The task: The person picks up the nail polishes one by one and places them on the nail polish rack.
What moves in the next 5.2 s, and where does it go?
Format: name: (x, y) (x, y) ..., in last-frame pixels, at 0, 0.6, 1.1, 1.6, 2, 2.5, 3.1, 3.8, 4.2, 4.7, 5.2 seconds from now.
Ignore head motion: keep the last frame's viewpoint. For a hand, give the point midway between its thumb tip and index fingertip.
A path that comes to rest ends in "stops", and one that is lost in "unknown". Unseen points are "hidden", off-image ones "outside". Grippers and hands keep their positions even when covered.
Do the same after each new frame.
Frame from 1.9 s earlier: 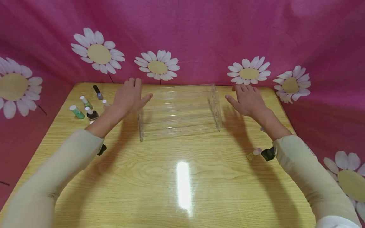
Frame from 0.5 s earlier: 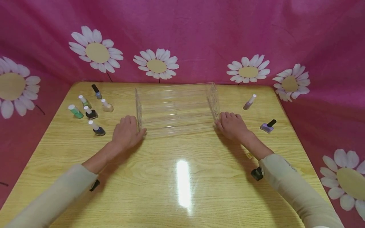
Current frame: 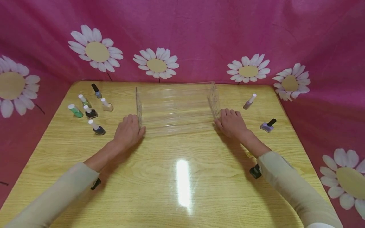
clear acrylic nail polish rack: (178, 109) (180, 106) (183, 100) (184, 96) stops
left hand: (145, 126) (146, 121) (148, 113) (150, 108) stops
right hand: (220, 119) (223, 117) (224, 113) (224, 110) (225, 109) (224, 107) (240, 105) (255, 136) (253, 149) stops

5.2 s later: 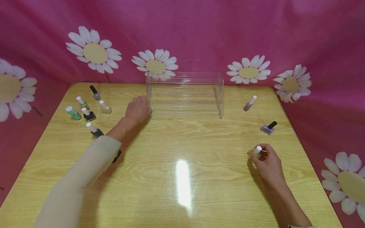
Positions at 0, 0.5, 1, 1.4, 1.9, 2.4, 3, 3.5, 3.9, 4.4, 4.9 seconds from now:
yellow nail polish with white cap: (254, 152) (241, 127) (210, 96) (188, 79) (173, 72) (163, 70) (160, 73) stops
right hand: (252, 150) (240, 125) (211, 95) (189, 80) (175, 73) (165, 71) (163, 73) (163, 75) (165, 73) (185, 74) (227, 88)

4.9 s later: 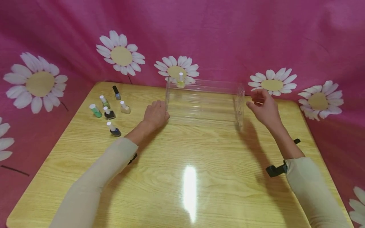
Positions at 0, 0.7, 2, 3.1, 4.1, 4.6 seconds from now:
mauve nail polish with white cap: (271, 117) (271, 117) (274, 116) (235, 79) (206, 76) (205, 78)
right hand: (248, 98) (273, 115) (270, 114) (234, 81) (208, 78) (207, 81)

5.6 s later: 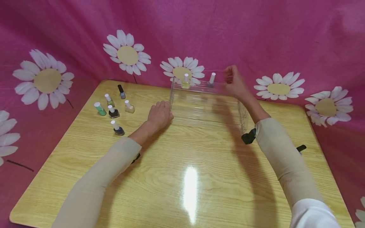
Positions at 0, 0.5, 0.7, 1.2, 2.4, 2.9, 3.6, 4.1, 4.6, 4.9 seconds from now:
lavender nail polish with black cap: (299, 150) (299, 150) (299, 150) (299, 150) (296, 150) (293, 134) (261, 96) (248, 84) (236, 83) (234, 85)
right hand: (225, 80) (257, 94) (266, 101) (299, 121) (293, 148) (292, 133) (262, 96) (248, 85) (237, 84) (234, 87)

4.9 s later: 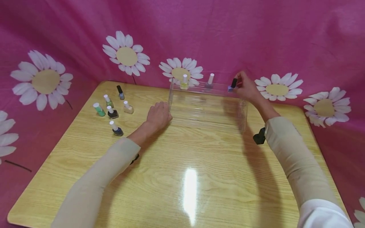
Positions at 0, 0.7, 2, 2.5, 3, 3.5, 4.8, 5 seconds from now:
left hand: (170, 113) (170, 113) (170, 113) (170, 113) (170, 113) (165, 105) (126, 131) (126, 132)
right hand: (233, 87) (236, 86) (245, 127) (245, 125) stops

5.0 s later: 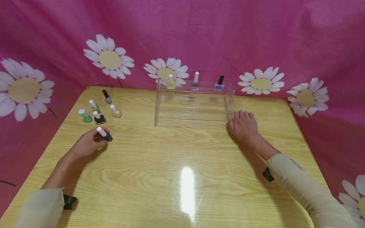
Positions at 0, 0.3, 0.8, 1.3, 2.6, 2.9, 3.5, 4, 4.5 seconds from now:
navy nail polish with white cap: (106, 135) (106, 135) (117, 126) (133, 112) (169, 87) (171, 90) stops
left hand: (114, 136) (114, 136) (124, 128) (137, 112) (172, 89) (174, 90) (174, 93) (169, 91) (147, 94)

